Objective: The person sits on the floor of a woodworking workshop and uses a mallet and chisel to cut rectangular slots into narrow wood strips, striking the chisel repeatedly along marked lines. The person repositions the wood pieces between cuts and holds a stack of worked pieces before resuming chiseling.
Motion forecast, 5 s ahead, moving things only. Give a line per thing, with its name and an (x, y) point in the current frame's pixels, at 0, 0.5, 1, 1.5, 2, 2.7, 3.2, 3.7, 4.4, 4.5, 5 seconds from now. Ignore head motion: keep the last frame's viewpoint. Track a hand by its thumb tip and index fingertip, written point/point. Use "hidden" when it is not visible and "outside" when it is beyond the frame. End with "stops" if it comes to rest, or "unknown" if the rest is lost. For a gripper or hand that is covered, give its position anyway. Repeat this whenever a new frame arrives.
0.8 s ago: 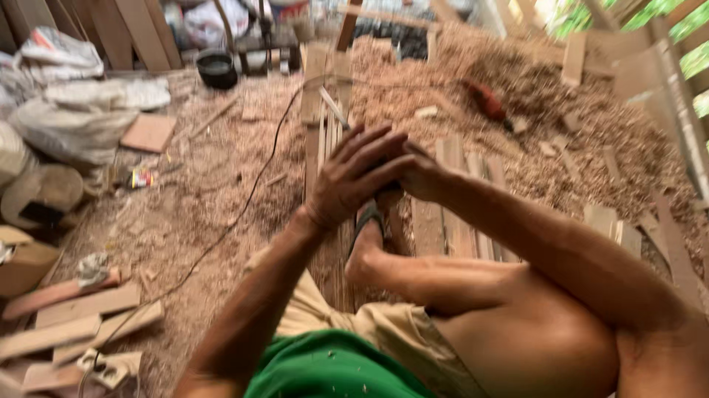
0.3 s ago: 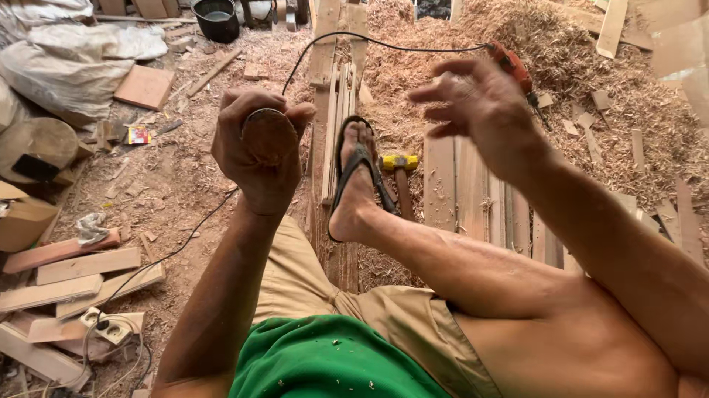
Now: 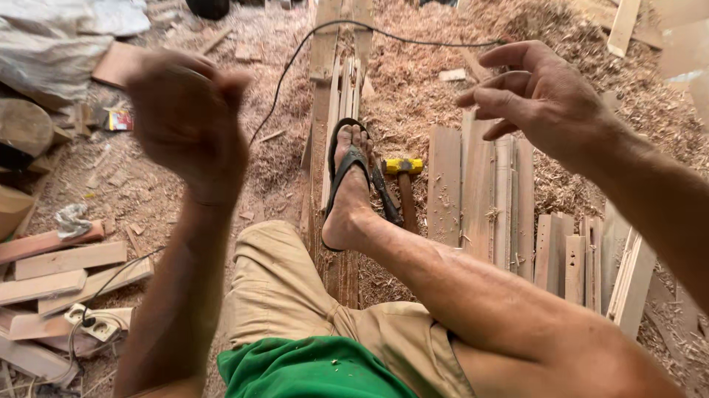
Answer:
wooden-handled chisel: (177, 105) outside outside outside outside hidden hidden hidden (368, 4) stops
yellow-headed mallet: (404, 181) (404, 181) (408, 188) (408, 195) (432, 154) (399, 21) (391, 36) (392, 24) (395, 28) (395, 30) (408, 37)
left hand: (234, 69)/(209, 87) outside outside (365, 0)/(358, 18) (378, 17)/(367, 36) (393, 64)/(391, 57) (392, 71)/(391, 62) (398, 52)/(399, 46) (350, 92)/(331, 89) (350, 107)/(332, 102) (355, 104)/(335, 99)
right hand: (494, 86)/(494, 54) (447, 83)/(444, 77) (393, 189)/(416, 176) (403, 198)/(413, 194) (420, 154)/(429, 159) (412, 36)/(418, 24) (410, 46)/(409, 45) (411, 50)/(411, 44) (412, 49)/(412, 42) (413, 52)/(413, 45) (418, 68)/(423, 62)

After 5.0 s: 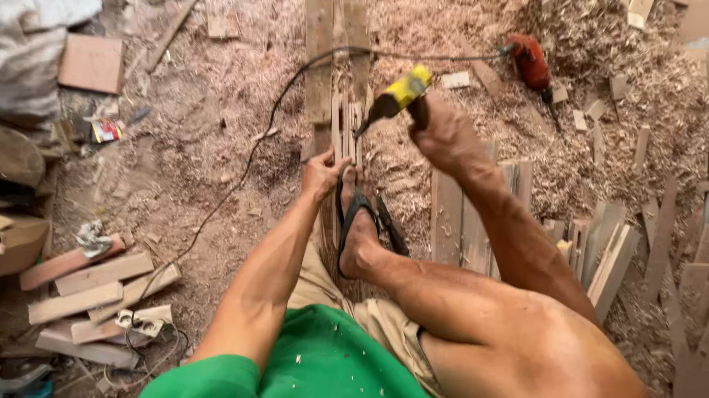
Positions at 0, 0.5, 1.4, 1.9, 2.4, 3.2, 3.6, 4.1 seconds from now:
wooden-handled chisel: (374, 114) (374, 114) (374, 114) (374, 114) (374, 114) (377, 94) outside outside
yellow-headed mallet: (411, 97) (380, 297) (350, 290) (355, 272) (427, 254) (393, 210) (396, 222) (410, 219)
bundle of slotted wood strips: (346, 146) (342, 144) (345, 138) (345, 139) (348, 141) (351, 121) stops
left hand: (357, 154)/(334, 138) (356, 152)/(337, 137) (354, 149)/(338, 134) (354, 147)/(338, 133) (356, 147)/(338, 137) (396, 114)/(390, 130) outside outside/(322, 20)
right hand: (422, 128)/(427, 120) (357, 177)/(335, 172) (354, 163)/(331, 171) (348, 168)/(335, 171) (389, 271)/(386, 259) (391, 224)/(400, 207) (402, 234)/(404, 225) (416, 232)/(422, 224)

